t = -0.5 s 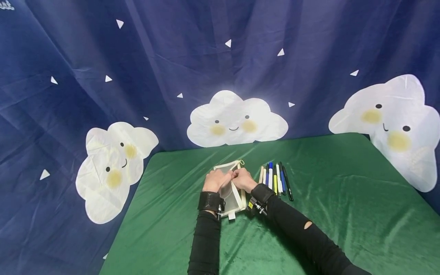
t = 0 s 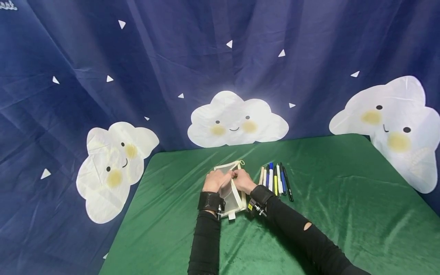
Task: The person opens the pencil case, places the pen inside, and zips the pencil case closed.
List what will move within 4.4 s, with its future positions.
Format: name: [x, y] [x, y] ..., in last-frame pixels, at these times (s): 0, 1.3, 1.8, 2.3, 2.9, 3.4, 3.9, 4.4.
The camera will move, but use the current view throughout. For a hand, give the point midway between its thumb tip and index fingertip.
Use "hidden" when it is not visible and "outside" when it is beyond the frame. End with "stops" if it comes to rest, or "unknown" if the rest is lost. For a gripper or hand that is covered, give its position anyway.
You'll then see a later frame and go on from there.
right hand: [229, 182] [222, 182] [226, 187] [233, 172] [253, 152] [267, 155] [280, 163] [282, 167]

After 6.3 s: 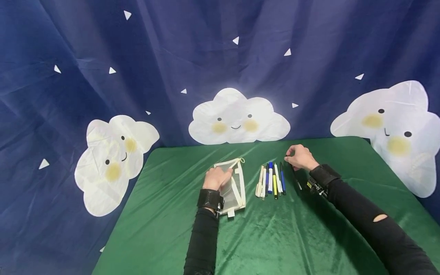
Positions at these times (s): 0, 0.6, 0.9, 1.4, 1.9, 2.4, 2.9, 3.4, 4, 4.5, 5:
black pen: [295, 173] [293, 167] [293, 166] [291, 160] [284, 157] [281, 156] [272, 156] [265, 158] [255, 158] [244, 166] [240, 169]
right hand: [287, 158] [284, 150] [283, 147] [282, 145] [280, 141] [277, 139] [271, 139] [267, 142] [256, 145] [245, 154] [240, 163]

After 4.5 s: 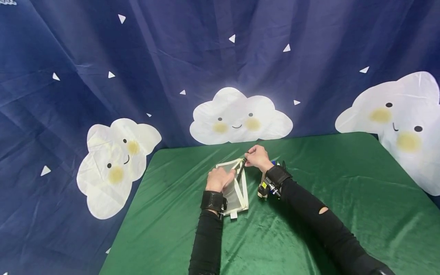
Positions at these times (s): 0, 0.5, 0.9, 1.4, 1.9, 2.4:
right hand: [246, 154] [241, 163] [238, 167] [234, 173] stops

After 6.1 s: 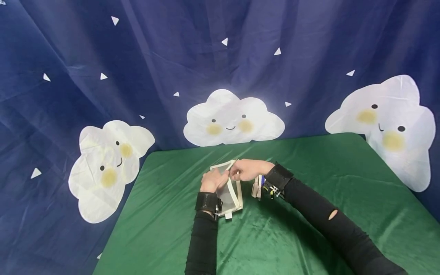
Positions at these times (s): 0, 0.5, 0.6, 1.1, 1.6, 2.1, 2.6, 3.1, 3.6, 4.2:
blue pen with dark cap: [279, 179] [279, 179] [279, 179] [279, 179] [279, 179] [279, 179] [281, 178] [281, 177] [285, 175] [288, 171]
left hand: [222, 172] [222, 171] [222, 171] [223, 171] [223, 171] [227, 176] [227, 184] [225, 182] stops
right hand: [231, 180] [234, 156] [237, 151] [266, 140] [276, 148] [276, 158] [278, 166] [281, 166] [279, 160] [283, 155]

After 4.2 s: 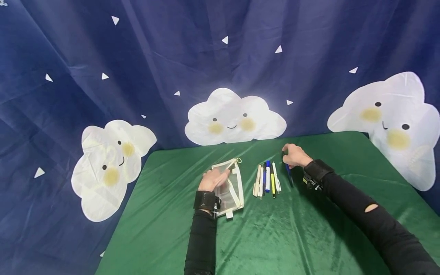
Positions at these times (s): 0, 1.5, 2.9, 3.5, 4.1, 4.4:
blue pen with dark cap: [288, 170] [267, 147] [241, 165] [233, 170] [228, 176] [228, 175]
right hand: [285, 154] [272, 130] [247, 149] [238, 158] [232, 170] [230, 175]

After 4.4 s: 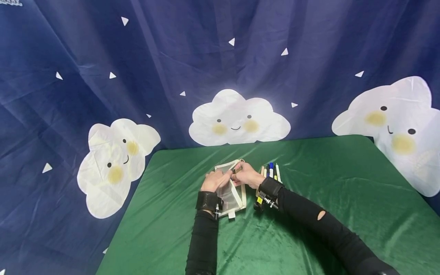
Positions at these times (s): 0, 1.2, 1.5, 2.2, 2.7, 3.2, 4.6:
right hand: [233, 175] [226, 186] [226, 185] [226, 179] [229, 174] unknown

